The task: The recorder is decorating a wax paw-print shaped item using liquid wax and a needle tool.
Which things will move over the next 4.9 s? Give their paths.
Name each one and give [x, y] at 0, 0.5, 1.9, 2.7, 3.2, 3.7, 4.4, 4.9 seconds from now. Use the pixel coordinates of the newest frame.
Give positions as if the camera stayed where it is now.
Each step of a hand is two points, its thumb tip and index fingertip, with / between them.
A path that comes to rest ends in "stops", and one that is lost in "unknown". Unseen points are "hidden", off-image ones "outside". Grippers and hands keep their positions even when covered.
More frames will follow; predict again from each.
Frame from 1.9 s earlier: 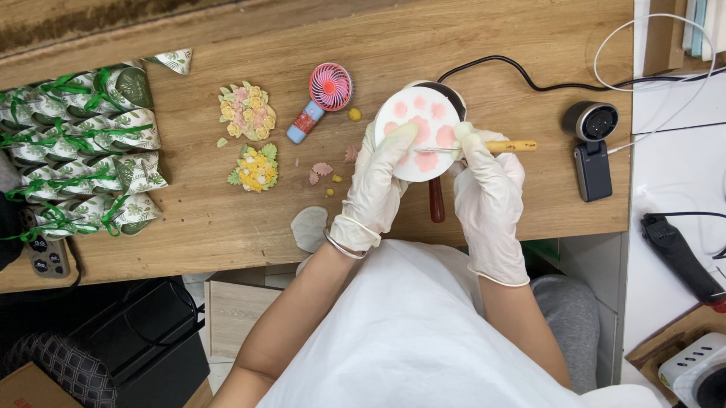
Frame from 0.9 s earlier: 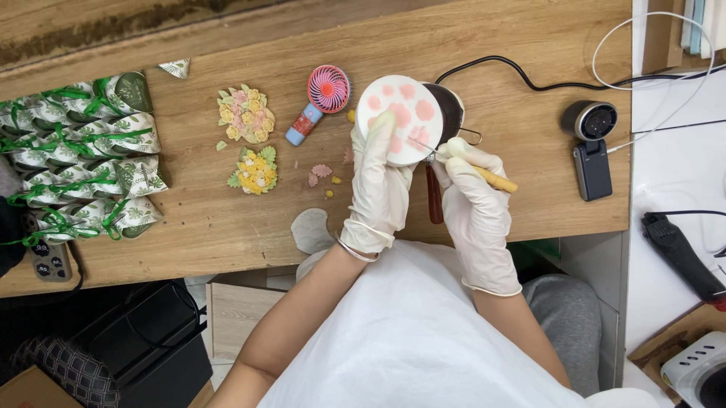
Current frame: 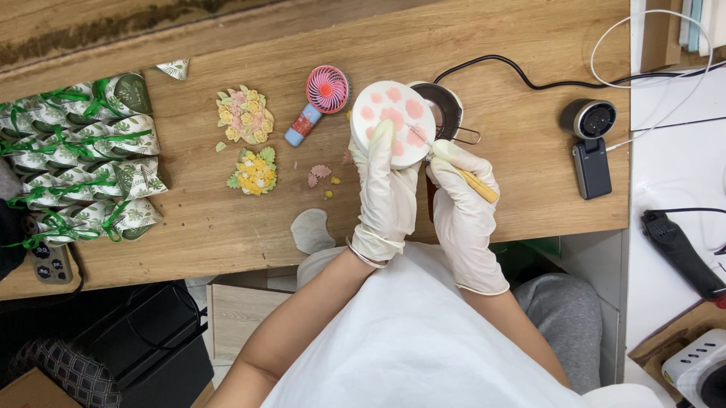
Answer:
round white silicone mold with pink flower cavities: [392, 124] [388, 124] [404, 112] [411, 115] stops
needle tool with wooden handle: [463, 175] [466, 175] [479, 181] [469, 181] [465, 184] [457, 195] [451, 198] [445, 203]
left hand: [383, 130]/[380, 104] [378, 130]/[374, 104] [351, 122]/[395, 90] [358, 126]/[403, 92] [360, 127]/[405, 94] [357, 127]/[401, 94] [356, 127]/[404, 94] [357, 127]/[406, 97]
right hand: [445, 168]/[452, 153] [444, 165]/[455, 151] [456, 172]/[464, 158] [443, 174]/[452, 157] [437, 179]/[445, 162] [433, 182]/[441, 165] [427, 185]/[438, 174] [416, 191]/[428, 177]

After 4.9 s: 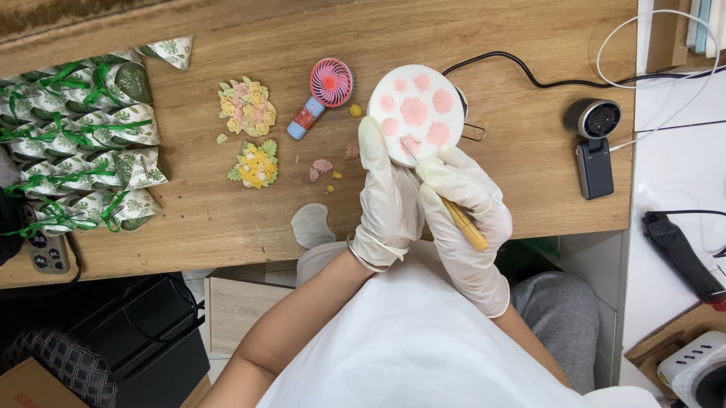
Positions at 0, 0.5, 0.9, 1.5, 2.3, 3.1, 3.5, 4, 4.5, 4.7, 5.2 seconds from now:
round white silicone mold with pink flower cavities: [416, 114] [417, 113] [414, 115] [407, 116] [403, 120] [351, 148] [320, 195] [325, 203] [364, 203] [379, 194] [368, 202]
needle tool with wooden handle: [449, 204] [441, 212] [439, 210] [433, 211] [467, 186] [507, 151] [466, 161] [489, 177] [475, 173] [464, 163] [461, 194]
left hand: [361, 126]/[411, 96] [364, 125]/[415, 96] [362, 125]/[415, 96] [359, 131]/[401, 101] [336, 120]/[382, 93] [307, 121]/[334, 112] [280, 168]/[315, 164] [288, 176]/[311, 169] [361, 185]/[366, 183] [380, 185]/[372, 178] [349, 186]/[342, 172]
right hand: [420, 191]/[432, 177] [415, 190]/[425, 182] [414, 185]/[425, 178] [412, 183]/[420, 175] [447, 167]/[457, 158] [491, 139]/[486, 135] [453, 157]/[458, 142] [470, 168]/[471, 153] [462, 192]/[473, 164] [454, 195]/[460, 159] [440, 223]/[451, 202]

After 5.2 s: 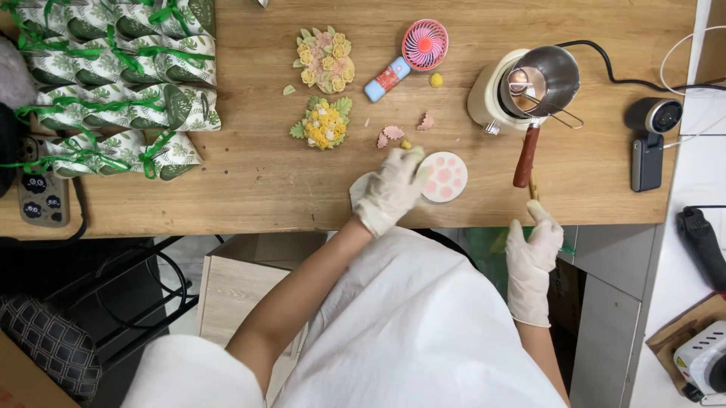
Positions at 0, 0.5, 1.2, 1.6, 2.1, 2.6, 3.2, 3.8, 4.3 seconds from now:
white silicone leaf mold: [361, 189] [364, 205] [412, 205] [501, 194] [525, 189] [502, 184] [525, 190] [640, 160] [640, 160]
small metal spoon with wire handle: [542, 103] [542, 103] [522, 117] [537, 117] [550, 113] [577, 107] [618, 98] [670, 121] [626, 137]
left hand: [426, 175]/[417, 159] [370, 218]/[345, 187] [393, 205]/[390, 184] [450, 166]/[479, 152] [444, 146]/[490, 143] [440, 146]/[451, 145] [492, 163]/[470, 160] [550, 140]/[539, 133] [535, 153]/[534, 137]
right hand: [515, 224]/[534, 204] [559, 137]/[581, 125] [546, 96]/[565, 66] [563, 98]/[567, 102] [605, 84]/[594, 87] [661, 82]/[643, 86] [719, 77]/[697, 76] outside [685, 137]/[673, 129]

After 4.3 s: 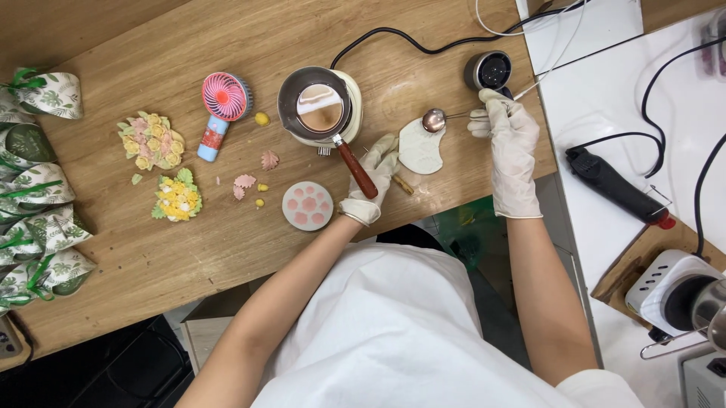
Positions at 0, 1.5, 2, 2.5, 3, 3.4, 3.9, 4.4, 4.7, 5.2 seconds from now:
small metal spoon with wire handle: [448, 118] [450, 121] [452, 124] [450, 125] [461, 122] [468, 106] [342, 109] [348, 109] [367, 100] [462, 111]
left hand: [392, 155]/[391, 139] [352, 195]/[363, 195] [352, 197]/[363, 195] [351, 197]/[362, 195] [344, 194]/[356, 193] [341, 195]/[353, 194] [329, 204]/[336, 199] [321, 206]/[329, 200] [327, 204]/[336, 202] [324, 206]/[326, 209]
right hand: [493, 101]/[484, 96] [475, 122]/[473, 110] [476, 136]/[469, 121] [468, 146]/[461, 124] [495, 139]/[488, 117] [506, 124]/[502, 101] [366, 118]/[350, 95] [361, 101]/[353, 80] [406, 77]/[397, 64] [514, 102]/[506, 90]

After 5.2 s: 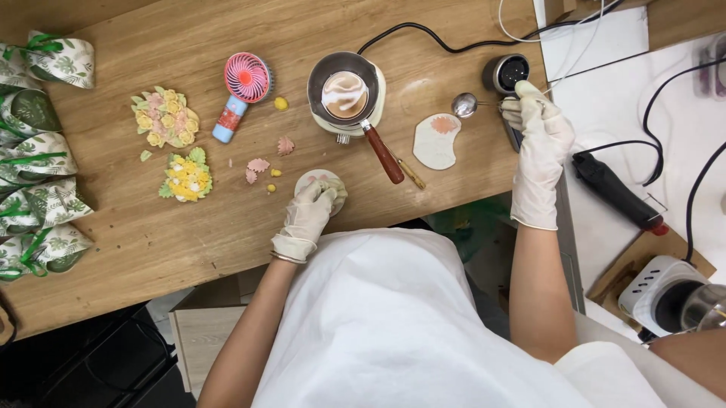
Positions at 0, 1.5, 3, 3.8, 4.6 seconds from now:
small metal spoon with wire handle: [476, 105] [373, 86] [467, 148] [459, 156] [364, 94]
right hand: [531, 98]/[523, 86] [416, 78]/[416, 51] [510, 146]/[505, 134] [477, 167]/[479, 150] [386, 84]/[382, 63]

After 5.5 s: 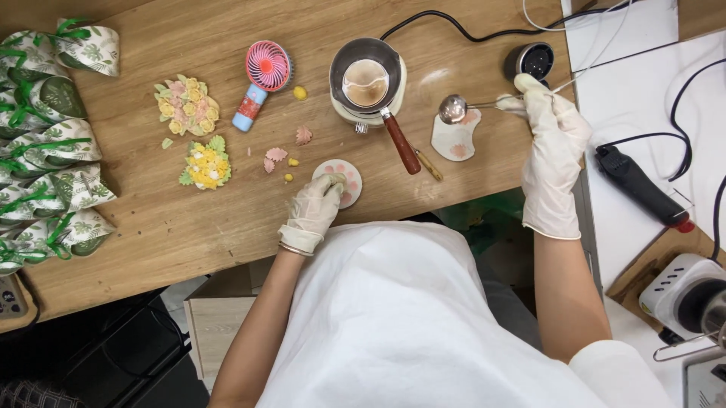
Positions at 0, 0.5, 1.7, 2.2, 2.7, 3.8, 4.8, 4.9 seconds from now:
small metal spoon with wire handle: [467, 107] [480, 138] [493, 140] [496, 125] [477, 125] [381, 80] [483, 123] [481, 124]
right hand: [534, 94]/[525, 81] [522, 133]/[519, 119] [543, 136]/[537, 124] [549, 118]/[543, 107] [501, 128]/[502, 110] [416, 54]/[413, 42] [520, 118]/[517, 106] [516, 119]/[510, 113]

